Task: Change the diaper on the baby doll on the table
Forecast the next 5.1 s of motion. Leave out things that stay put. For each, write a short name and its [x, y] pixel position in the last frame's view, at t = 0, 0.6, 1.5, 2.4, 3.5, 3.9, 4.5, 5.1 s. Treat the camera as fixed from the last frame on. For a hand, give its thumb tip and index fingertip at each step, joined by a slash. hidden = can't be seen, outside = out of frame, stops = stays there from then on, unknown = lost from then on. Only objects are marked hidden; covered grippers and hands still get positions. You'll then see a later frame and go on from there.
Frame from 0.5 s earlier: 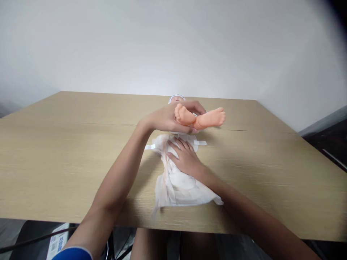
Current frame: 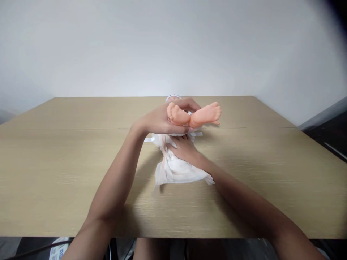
baby doll in white outfit: [182, 116] [180, 116] [184, 121] [179, 132] [178, 145] stops
white diaper with orange print: [177, 160] [176, 159] [181, 161] [181, 161] [176, 151] [174, 130] [179, 141] [177, 142]
left hand: [190, 132]/[201, 119] [190, 130]/[199, 114] [193, 136]/[208, 124] [157, 183]/[170, 165] [163, 156]/[169, 151] [169, 118]/[169, 121] [170, 128]/[172, 131] [159, 130]/[164, 131]
right hand: [167, 145]/[168, 136] [165, 144]/[171, 132] [198, 149]/[203, 134] [206, 152]/[194, 155] [194, 157]/[187, 154] [184, 119]/[185, 123] [195, 127]/[191, 133] [198, 133]/[194, 133]

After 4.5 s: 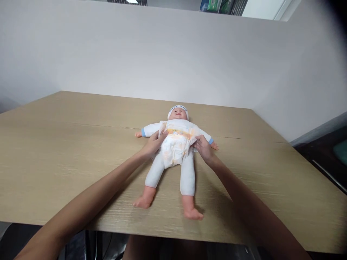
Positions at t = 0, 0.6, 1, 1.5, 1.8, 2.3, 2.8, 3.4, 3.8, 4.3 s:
white diaper with orange print: [177, 144] [175, 145] [175, 150] [174, 152] [174, 150] [174, 151] [174, 152] [173, 155] stops
left hand: [169, 131]/[171, 134] [159, 133]/[163, 134] [164, 137]/[166, 139] [162, 135]/[163, 138] [153, 136]/[150, 144] [154, 156]/[157, 149] [151, 138]/[155, 137] [195, 151]/[196, 146] stops
right hand: [193, 133]/[189, 139] [196, 139]/[192, 138] [189, 142]/[187, 139] [191, 141]/[189, 138] [195, 142]/[196, 145] [194, 157]/[192, 150] [194, 157]/[198, 155] [195, 159]/[202, 160] [195, 161]/[202, 162] [198, 160]/[202, 161]

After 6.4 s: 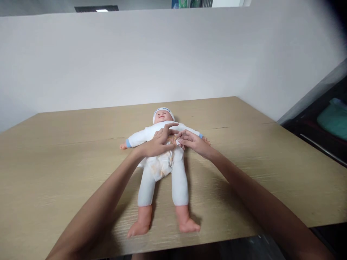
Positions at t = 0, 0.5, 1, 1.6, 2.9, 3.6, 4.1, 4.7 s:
left hand: [176, 145]/[180, 125] [176, 147]/[181, 128] [176, 146]/[181, 129] [169, 134]/[177, 130] [144, 146]/[142, 155] [139, 146]/[138, 155] [139, 146]/[141, 155] [147, 143]/[148, 152]
right hand: [178, 140]/[179, 138] [176, 141]/[179, 138] [174, 141]/[179, 140] [179, 142]/[180, 141] [150, 159]/[146, 157] [151, 158]/[147, 146] stops

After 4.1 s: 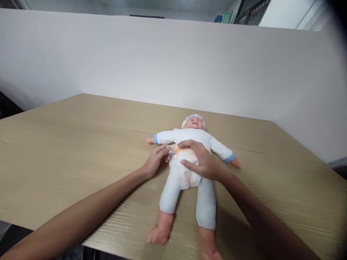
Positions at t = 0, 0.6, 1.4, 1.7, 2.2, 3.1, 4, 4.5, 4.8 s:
white diaper with orange print: [189, 167] [190, 167] [191, 167] [191, 166] [193, 170] [193, 169] [193, 175] stops
left hand: [170, 147]/[168, 155] [179, 146]/[176, 154] [187, 147]/[182, 151] [187, 146]/[176, 150] [183, 194]/[176, 189] [187, 187]/[179, 185] [187, 189]/[176, 182] [175, 189]/[176, 175] [175, 181]/[174, 180]
right hand: [182, 162]/[180, 148] [182, 161]/[179, 147] [182, 162]/[178, 145] [185, 158]/[181, 144] [212, 208]/[208, 207] [196, 191]/[202, 183] [198, 189]/[206, 191] [198, 183]/[204, 186] [199, 181]/[205, 189]

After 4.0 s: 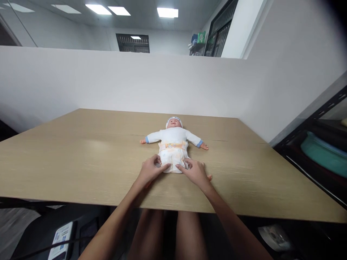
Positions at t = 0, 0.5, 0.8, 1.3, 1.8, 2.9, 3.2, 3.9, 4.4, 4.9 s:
left hand: [169, 164]/[162, 163] [162, 166]/[162, 158] [162, 162]/[161, 162] [161, 157]/[163, 161] [166, 156]/[167, 160] [164, 152]/[161, 154] [156, 158]/[155, 154] [161, 143]/[162, 142] [164, 145]/[162, 149] [164, 143]/[162, 148]
right hand: [177, 165]/[183, 167] [176, 160]/[181, 163] [177, 160]/[182, 164] [179, 158]/[186, 164] [182, 153]/[179, 153] [185, 154]/[186, 154] [194, 155]/[195, 156] [189, 145]/[187, 142] [190, 143]/[190, 147] [190, 142]/[190, 146]

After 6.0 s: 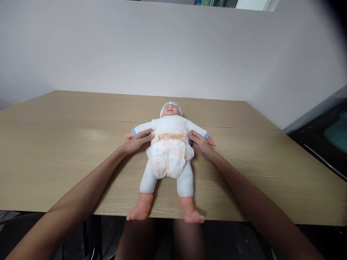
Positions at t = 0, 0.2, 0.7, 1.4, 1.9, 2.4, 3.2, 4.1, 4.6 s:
left hand: [156, 135]/[154, 140] [156, 132]/[154, 137] [153, 143]/[154, 143] [154, 133]/[154, 136] [155, 131]/[153, 137] [158, 131]/[153, 137] [149, 128]/[150, 128] [156, 137]/[158, 133] [158, 138]/[160, 135]
right hand: [188, 133]/[189, 139] [188, 133]/[188, 137] [190, 147]/[188, 145] [189, 138]/[190, 138] [186, 136]/[188, 138] [185, 134]/[182, 136] [195, 131]/[194, 128] [185, 141]/[179, 136] [187, 141]/[178, 136]

